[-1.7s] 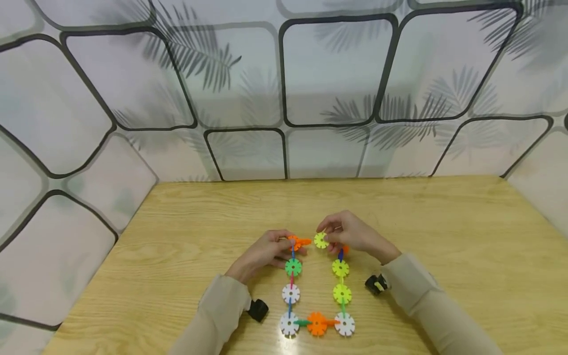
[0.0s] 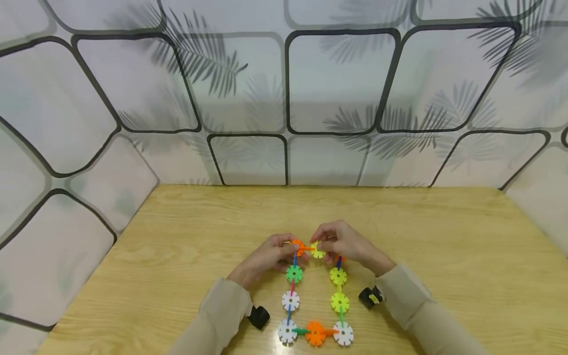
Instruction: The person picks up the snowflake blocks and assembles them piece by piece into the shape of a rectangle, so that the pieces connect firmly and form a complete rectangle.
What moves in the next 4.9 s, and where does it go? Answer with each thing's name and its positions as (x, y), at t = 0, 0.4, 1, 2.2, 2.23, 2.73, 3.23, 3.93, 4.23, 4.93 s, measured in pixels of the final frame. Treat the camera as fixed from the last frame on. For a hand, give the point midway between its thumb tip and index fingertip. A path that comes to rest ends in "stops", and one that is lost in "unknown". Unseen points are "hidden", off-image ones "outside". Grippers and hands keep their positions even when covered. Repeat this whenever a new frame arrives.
yellow snowflake block: (318, 250) (318, 251) (318, 250) (315, 251) (314, 252) (312, 254) (313, 252) (316, 276) (317, 275) (320, 264)
purple snowflake block: hidden (397, 271) (397, 271) (399, 273) (398, 272) (387, 259) (377, 263) hidden hidden hidden
right hand: (315, 245) (337, 229) (375, 242) (394, 273) (394, 273) (382, 257) unknown

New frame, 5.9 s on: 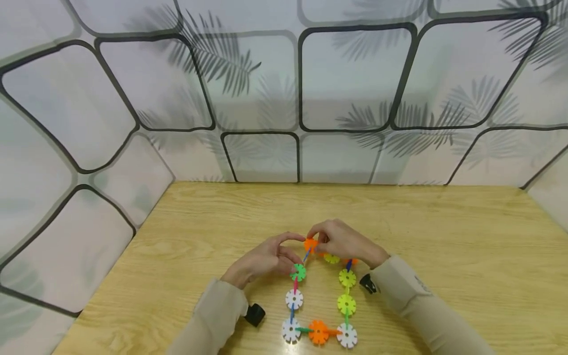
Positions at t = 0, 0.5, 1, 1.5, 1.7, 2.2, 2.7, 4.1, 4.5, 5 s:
yellow snowflake block: (332, 256) (328, 256) (326, 253) (325, 253) (325, 253) (325, 253) (325, 254) (324, 249) stops
purple snowflake block: hidden hidden hidden hidden hidden hidden hidden (360, 240) (336, 243) (335, 245)
right hand: (310, 244) (307, 244) (305, 242) (304, 244) (304, 243) (307, 243) (307, 243) (359, 236) (337, 242) (338, 246)

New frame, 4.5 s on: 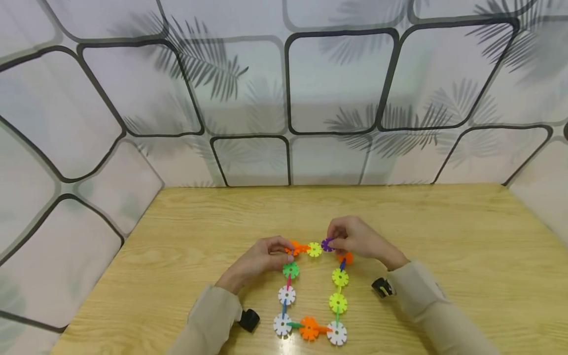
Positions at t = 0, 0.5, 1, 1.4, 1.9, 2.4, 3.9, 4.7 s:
left hand: (295, 255) (294, 254) (294, 250) (299, 242) (305, 244) (306, 246) (310, 244) (312, 244)
right hand: (329, 243) (330, 247) (329, 246) (329, 246) (326, 248) (327, 248) (342, 252) (333, 244)

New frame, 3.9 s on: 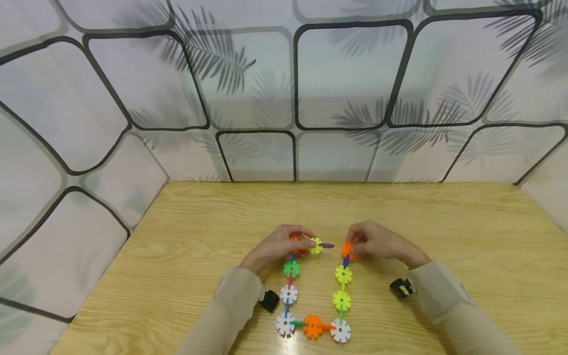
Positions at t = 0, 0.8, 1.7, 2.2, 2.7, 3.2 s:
multicolored snowflake block frame: (316, 287) (316, 285) (319, 289) (321, 289) (321, 267) (339, 237)
yellow snowflake block: (315, 246) (316, 244) (317, 249) (317, 249) (328, 231) (360, 215)
purple snowflake block: (327, 246) (326, 243) (328, 245) (328, 246) (339, 234) (368, 220)
left hand: (316, 241) (317, 242) (323, 243) (326, 245) (304, 221) (294, 238)
right hand: (348, 250) (339, 242) (336, 244) (336, 246) (348, 235) (377, 224)

